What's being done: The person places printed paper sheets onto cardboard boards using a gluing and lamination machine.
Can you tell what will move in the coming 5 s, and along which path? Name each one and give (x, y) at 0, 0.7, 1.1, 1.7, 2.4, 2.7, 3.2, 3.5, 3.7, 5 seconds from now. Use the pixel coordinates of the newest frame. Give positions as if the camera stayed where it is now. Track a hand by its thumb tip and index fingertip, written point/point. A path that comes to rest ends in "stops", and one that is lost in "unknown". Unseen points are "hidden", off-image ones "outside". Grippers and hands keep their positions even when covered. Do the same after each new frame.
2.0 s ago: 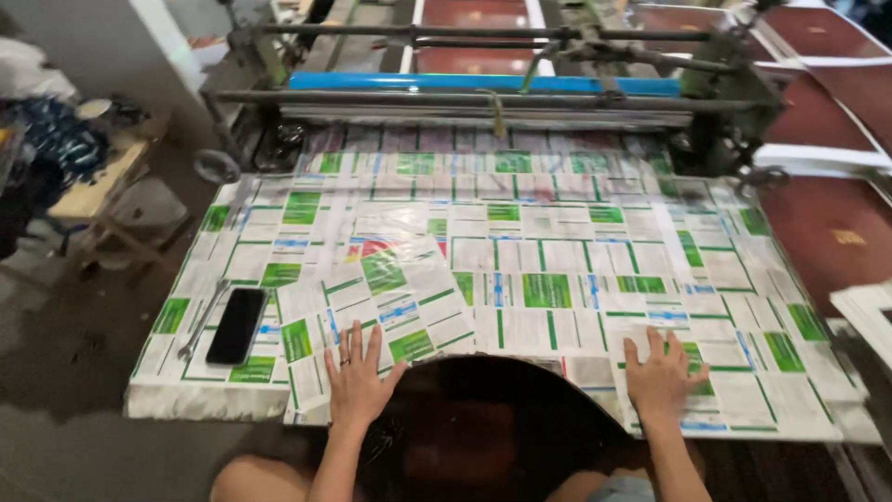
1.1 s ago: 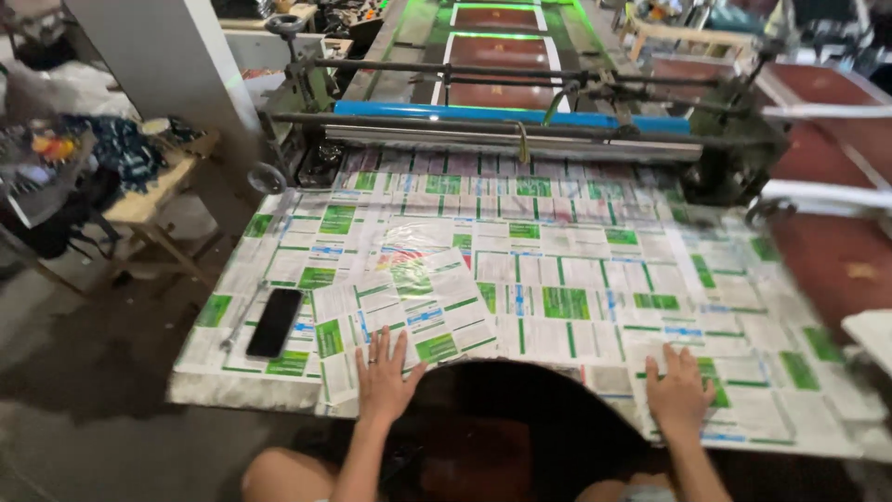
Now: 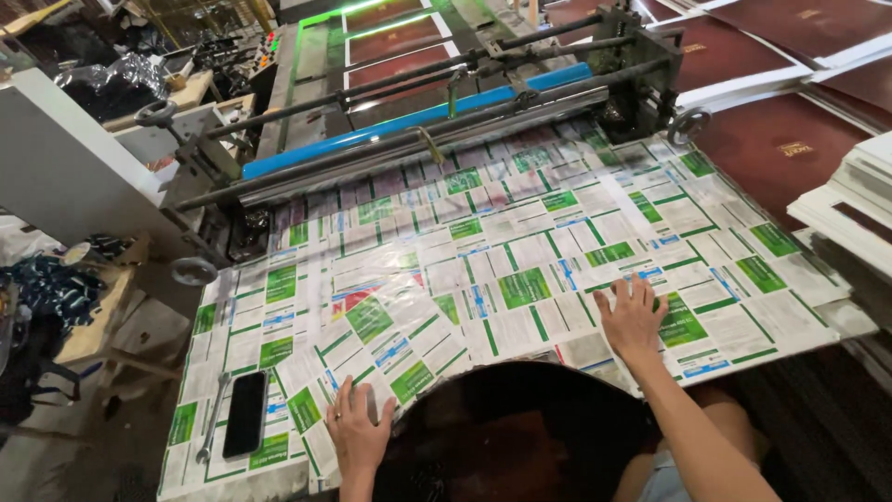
left hand: (390, 401)/(366, 386) (385, 397)/(365, 384) (384, 398)/(365, 385) (380, 399)/(361, 386) (455, 338)/(432, 312) (456, 339)/(433, 313) (455, 339)/(434, 312) (455, 338)/(435, 311) (454, 339)/(434, 311) (433, 350)/(398, 329)
right hand: (596, 294)/(614, 288) (597, 299)/(614, 289) (597, 299)/(614, 290) (599, 305)/(616, 296) (478, 316)/(487, 283) (478, 316)/(487, 282) (479, 315)/(488, 284) (481, 314)/(489, 283) (481, 314)/(487, 283) (500, 324)/(516, 285)

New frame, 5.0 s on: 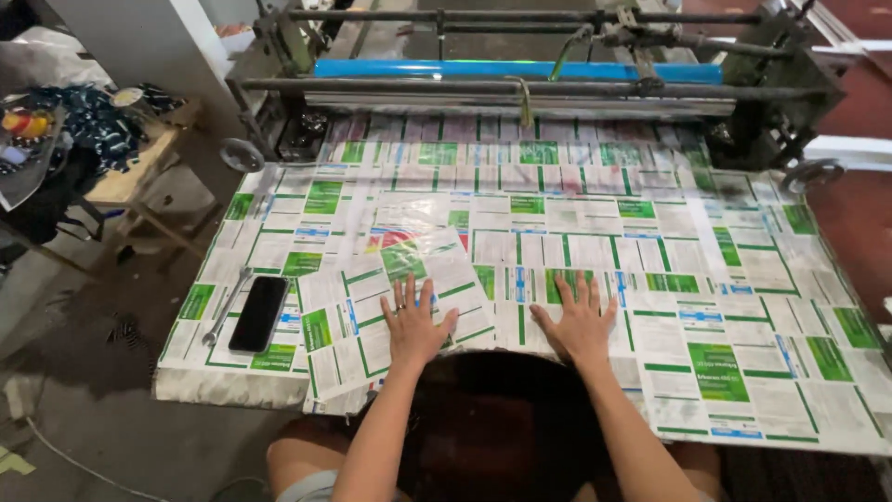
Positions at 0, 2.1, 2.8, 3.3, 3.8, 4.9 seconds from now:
left hand: (455, 312)/(426, 280) (410, 331)/(371, 276) outside/(15, 469) unknown
right hand: (532, 308)/(559, 275) (670, 375)/(689, 343) unknown

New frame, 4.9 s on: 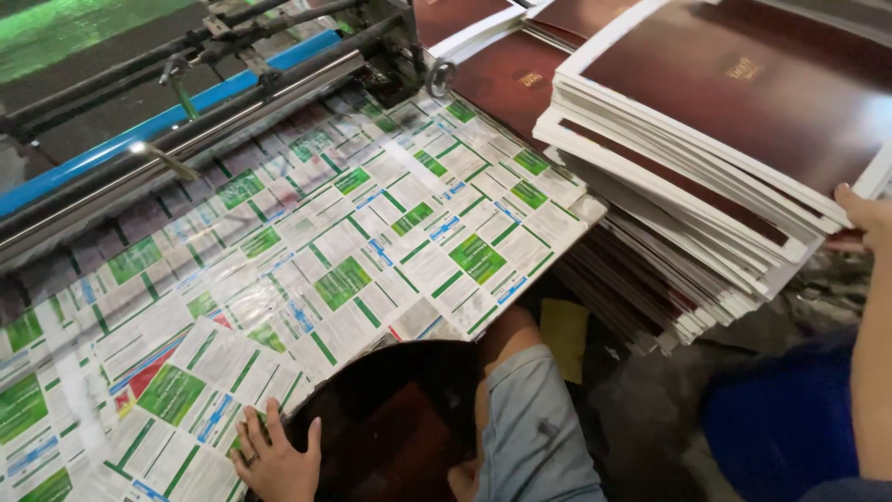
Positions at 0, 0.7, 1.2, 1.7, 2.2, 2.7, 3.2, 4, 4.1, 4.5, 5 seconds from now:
stack of maroon printed sheets with gold logo: (743, 72) (716, 85) (692, 95) (687, 131) (626, 233) (493, 324) (491, 350) (485, 351) (478, 351) (375, 337) (362, 371)
left hand: (313, 421)/(270, 403) (314, 426)/(262, 408) (314, 427)/(260, 406) (434, 369)/(390, 346) (528, 304)/(535, 298) (409, 399)/(417, 398) (407, 430)/(415, 423) (401, 419)/(404, 402) (382, 404)/(388, 390) (235, 361)/(211, 364) outside

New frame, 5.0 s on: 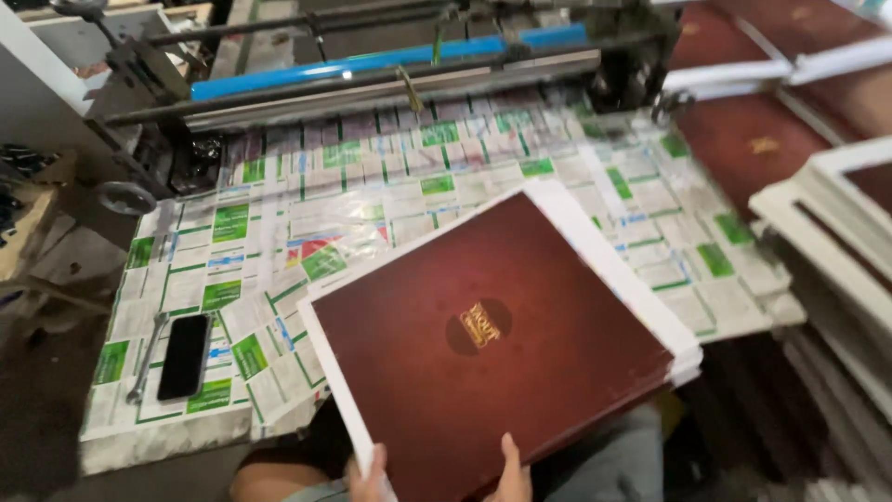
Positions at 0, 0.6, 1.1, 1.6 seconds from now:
stack of maroon printed sheets with gold logo: (479, 332) (471, 338) (470, 333) (448, 385)

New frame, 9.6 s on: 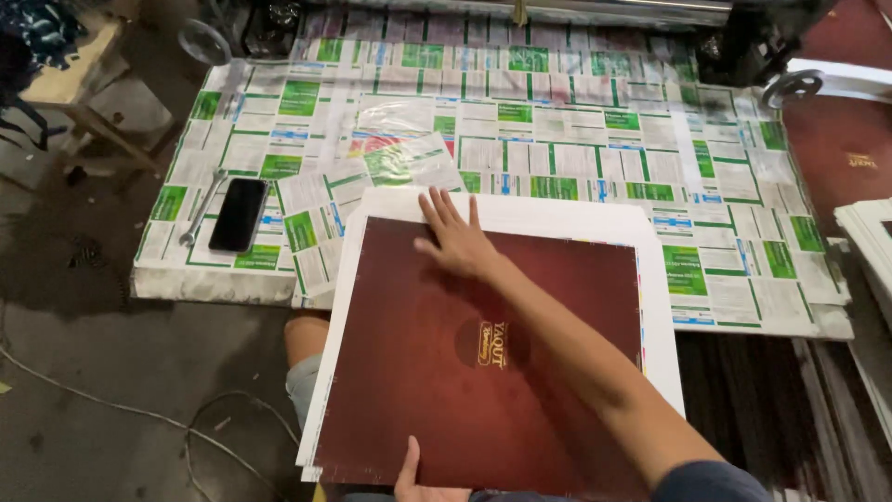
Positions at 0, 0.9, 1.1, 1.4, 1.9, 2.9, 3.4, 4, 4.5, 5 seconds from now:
stack of maroon printed sheets with gold logo: (492, 344) (487, 316) (478, 278) (472, 276) (475, 283) (477, 288) (480, 296) (484, 298) (483, 303) (484, 296)
left hand: (410, 440)/(432, 424) (405, 410)/(427, 389) (402, 370)/(428, 350) (404, 368)/(423, 347) (387, 380)/(418, 349) (399, 379)/(430, 349) unknown
right hand: (415, 250)/(431, 199) (646, 370)/(643, 372) (628, 320)/(650, 320) (610, 295)/(662, 278) (457, 162)/(480, 140) (463, 168)/(486, 144) (463, 173)/(488, 146) (460, 177)/(486, 151) stops

